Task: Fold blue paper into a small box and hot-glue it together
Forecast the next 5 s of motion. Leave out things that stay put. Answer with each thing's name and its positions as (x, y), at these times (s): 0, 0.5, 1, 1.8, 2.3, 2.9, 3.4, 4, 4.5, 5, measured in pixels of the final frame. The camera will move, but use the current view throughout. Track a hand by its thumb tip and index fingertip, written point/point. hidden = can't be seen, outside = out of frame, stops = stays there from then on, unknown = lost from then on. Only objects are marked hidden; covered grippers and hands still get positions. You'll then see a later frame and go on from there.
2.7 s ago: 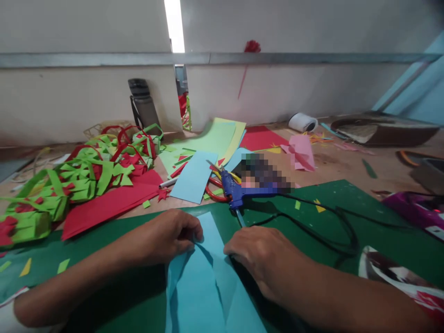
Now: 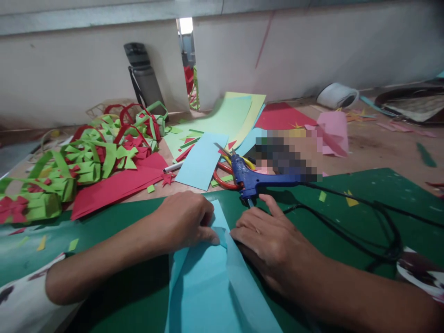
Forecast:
partly folded blue paper: (212, 276) (209, 276) (207, 275) (198, 274) (196, 275) (197, 278) stops
left hand: (214, 236)/(202, 233) (219, 232)/(202, 231) (210, 230)/(202, 230) (212, 237)/(201, 226) (196, 220)/(203, 222) (179, 234)/(206, 241) (186, 237)/(208, 246) (187, 236)/(210, 251) (188, 236)/(205, 251) (188, 238)/(210, 252)
right hand: (246, 242)/(237, 247) (247, 242)/(240, 250) (248, 238)/(244, 251) (243, 241)/(215, 223) (234, 237)/(220, 244) (224, 235)/(217, 243) (225, 236)/(215, 241) stops

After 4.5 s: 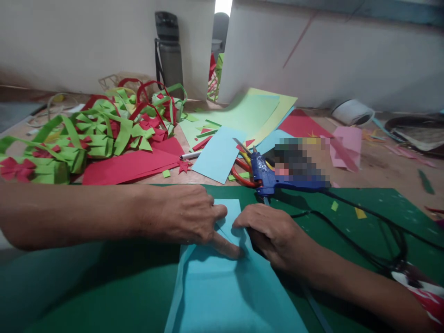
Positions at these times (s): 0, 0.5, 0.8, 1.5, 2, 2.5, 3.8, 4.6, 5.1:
partly folded blue paper: (221, 274) (221, 271) (221, 265) (220, 260) (217, 258) (217, 258) (217, 260) (215, 259) (215, 257)
left hand: (209, 227)/(225, 243) (210, 228)/(230, 245) (203, 222)/(233, 239) (196, 218)/(206, 224) (189, 219)/(208, 230) (193, 220)/(207, 231) (204, 220)/(205, 224) (202, 222)/(205, 227) (200, 220)/(201, 226)
right hand: (248, 228)/(235, 232) (249, 228)/(236, 234) (248, 231)/(234, 233) (249, 231)/(234, 234) (243, 232)/(230, 239) (241, 231)/(231, 242) (242, 233)/(225, 238) stops

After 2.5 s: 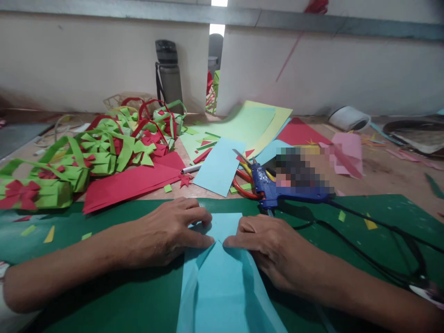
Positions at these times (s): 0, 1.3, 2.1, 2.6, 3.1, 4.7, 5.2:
partly folded blue paper: (222, 281) (222, 283) (220, 281) (220, 279) (221, 280) (211, 286) (219, 282)
left hand: (195, 238)/(211, 250) (207, 237)/(209, 242) (205, 240)/(208, 245) stops
right hand: (246, 249)/(236, 261) (247, 251)/(229, 256) (247, 249)/(225, 252) (248, 251)/(227, 254) (248, 250)/(229, 255) (233, 261)/(212, 264) (239, 257)/(222, 260)

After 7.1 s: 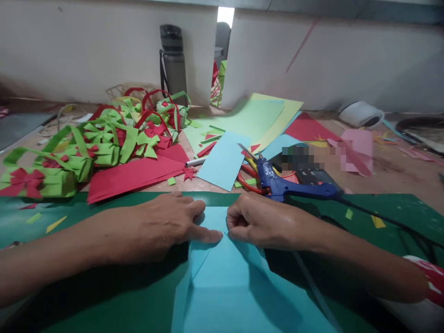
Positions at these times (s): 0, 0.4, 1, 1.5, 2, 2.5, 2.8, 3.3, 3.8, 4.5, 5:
right hand: (241, 232)/(243, 240) (242, 231)/(246, 241) (245, 231)/(246, 242) (244, 232)/(240, 238) (242, 232)/(240, 238) (243, 232)/(240, 240) (243, 231)/(241, 239) (243, 229)/(241, 235) (244, 230)/(241, 237) (236, 224)/(239, 233) (241, 225)/(234, 235)

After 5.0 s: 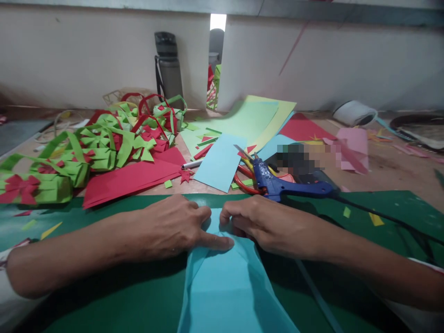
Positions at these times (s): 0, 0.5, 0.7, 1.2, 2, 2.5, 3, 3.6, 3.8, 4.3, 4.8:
left hand: (204, 235)/(232, 240) (211, 238)/(246, 248) (216, 240)/(245, 249) (208, 235)/(232, 241) (194, 217)/(223, 231) (207, 224)/(216, 238) (219, 228)/(215, 236) (211, 228)/(211, 237) (212, 229)/(211, 238) (213, 230)/(213, 238) (213, 201)/(207, 207)
right hand: (237, 225)/(231, 236) (259, 237)/(230, 227) (262, 242)/(229, 231) (268, 250)/(229, 241) (259, 246)/(237, 257) (255, 245)/(237, 253) (255, 246)/(238, 255) (255, 247)/(238, 253) (254, 246)/(237, 252) (254, 247)/(237, 253) (247, 227)/(239, 226)

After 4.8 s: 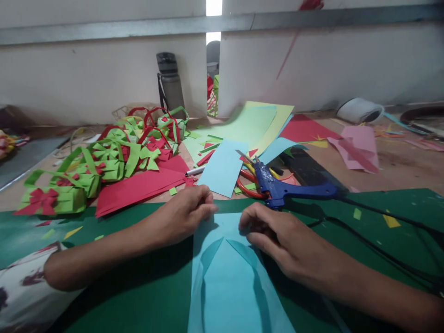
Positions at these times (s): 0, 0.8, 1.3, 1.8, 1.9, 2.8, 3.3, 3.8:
partly folded blue paper: (231, 277) (231, 277) (232, 287) (240, 292) (244, 296) (230, 299) (228, 281) (231, 288)
left hand: (215, 207)/(209, 214) (195, 196)/(178, 224) (187, 191)/(172, 213) (195, 198)/(199, 179) (195, 199)/(199, 182) (192, 223)/(210, 225) (201, 235)/(217, 240) (227, 248)/(233, 219)
right hand: (250, 232)/(241, 232) (269, 226)/(267, 242) (254, 229)/(240, 230) (239, 243)/(230, 222) (242, 244)/(229, 225) (247, 241)/(231, 222) (256, 215)/(254, 176) (228, 246)/(230, 249)

